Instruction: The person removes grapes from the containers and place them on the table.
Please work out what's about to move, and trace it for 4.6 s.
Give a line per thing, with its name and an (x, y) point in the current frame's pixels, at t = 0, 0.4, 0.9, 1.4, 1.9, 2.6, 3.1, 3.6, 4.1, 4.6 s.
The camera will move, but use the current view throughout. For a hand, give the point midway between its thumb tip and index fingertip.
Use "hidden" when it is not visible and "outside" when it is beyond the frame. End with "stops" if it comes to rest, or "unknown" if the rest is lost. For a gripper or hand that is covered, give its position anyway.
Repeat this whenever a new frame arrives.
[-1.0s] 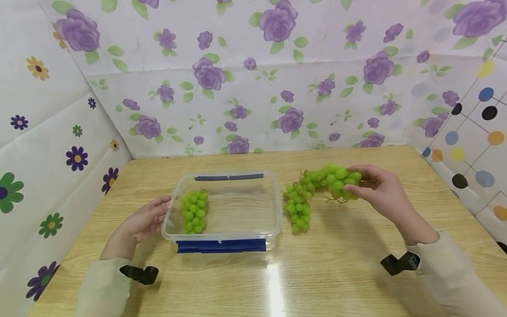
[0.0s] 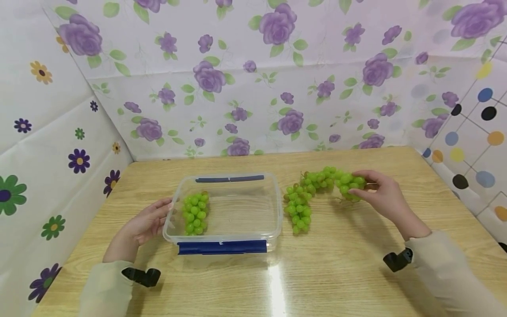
bunch of green grapes: (352, 186) (348, 186) (340, 190) (333, 192) (330, 196) (325, 202) (325, 207) (326, 213) (322, 213) (322, 213)
right hand: (344, 181) (341, 184) (334, 189) (328, 194) (325, 196) (326, 198) (325, 202) (325, 206) (319, 202) (314, 200)

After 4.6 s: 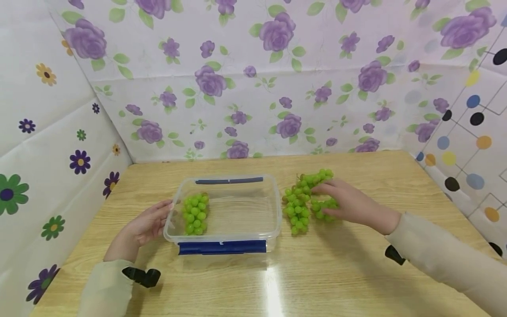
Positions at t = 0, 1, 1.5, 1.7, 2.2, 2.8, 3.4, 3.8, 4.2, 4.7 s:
right hand: (312, 200) (288, 184) (272, 177) (265, 173) (254, 166) (239, 160) (219, 162) (202, 167) (192, 175) (191, 185)

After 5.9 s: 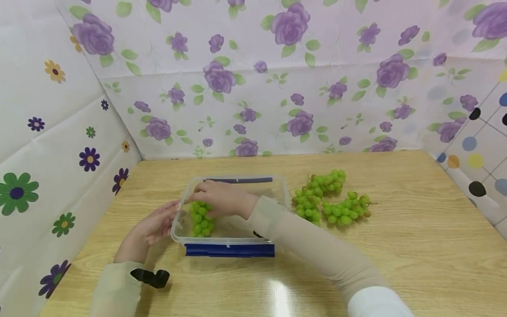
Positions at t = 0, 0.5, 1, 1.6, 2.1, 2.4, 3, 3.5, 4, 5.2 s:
right hand: (197, 208) (196, 210) (198, 216) (199, 217) (200, 212) (201, 211) (202, 207) (202, 207) (205, 209) (209, 205)

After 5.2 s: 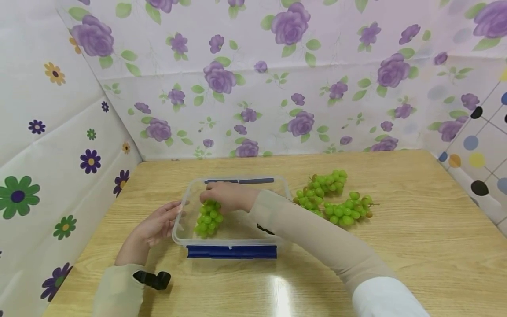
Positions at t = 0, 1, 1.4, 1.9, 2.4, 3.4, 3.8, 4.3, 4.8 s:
bunch of green grapes: (210, 216) (212, 210) (215, 208) (218, 203) (218, 201) (224, 197) (231, 197) (239, 195) (249, 192)
right hand: (210, 206) (213, 202) (215, 198) (218, 193) (220, 191) (224, 188) (232, 188) (239, 186) (250, 183)

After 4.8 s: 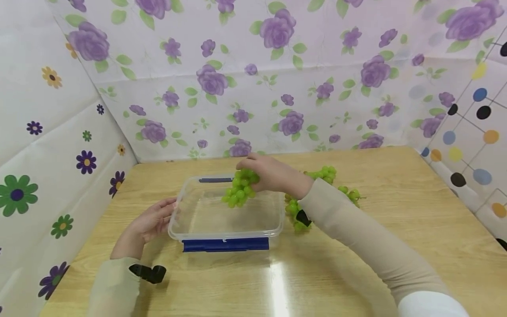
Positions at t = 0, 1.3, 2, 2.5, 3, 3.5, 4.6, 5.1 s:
bunch of green grapes: (241, 188) (266, 183) (278, 183) (290, 185) (300, 190) (310, 196) (326, 218) (333, 224)
right hand: (242, 179) (268, 175) (280, 174) (291, 175) (303, 179) (315, 185) (331, 208) (334, 213)

